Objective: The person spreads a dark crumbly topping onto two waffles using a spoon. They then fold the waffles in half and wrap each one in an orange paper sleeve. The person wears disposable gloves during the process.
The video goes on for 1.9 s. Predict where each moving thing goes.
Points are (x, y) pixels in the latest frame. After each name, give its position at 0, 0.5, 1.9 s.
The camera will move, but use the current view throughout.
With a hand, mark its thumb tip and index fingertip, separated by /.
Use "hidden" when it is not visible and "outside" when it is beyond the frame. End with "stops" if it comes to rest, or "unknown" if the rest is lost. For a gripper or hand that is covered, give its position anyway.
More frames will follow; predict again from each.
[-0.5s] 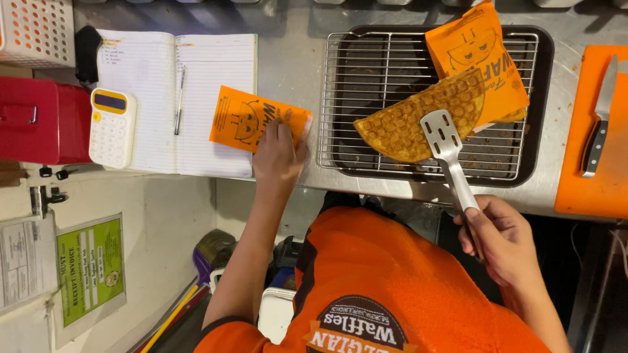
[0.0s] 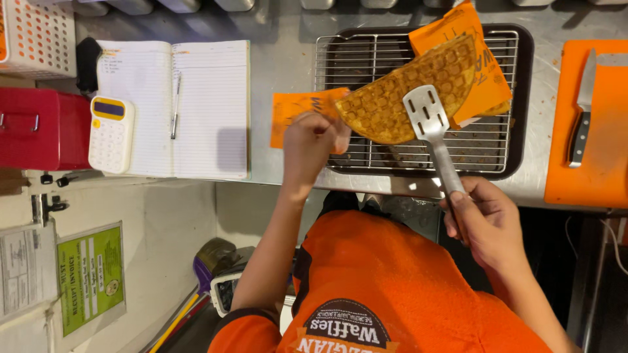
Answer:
orange paper sleeve: (306, 118) (354, 125) (389, 138)
folded waffle: (410, 91) (436, 108) (441, 141)
metal slotted tongs: (442, 157) (443, 170) (441, 200)
left hand: (330, 128)/(329, 133) (397, 137)/(390, 139) (434, 111)/(428, 110)
right hand: (456, 195)/(448, 191) (448, 210)/(445, 211) (451, 219)/(447, 223)

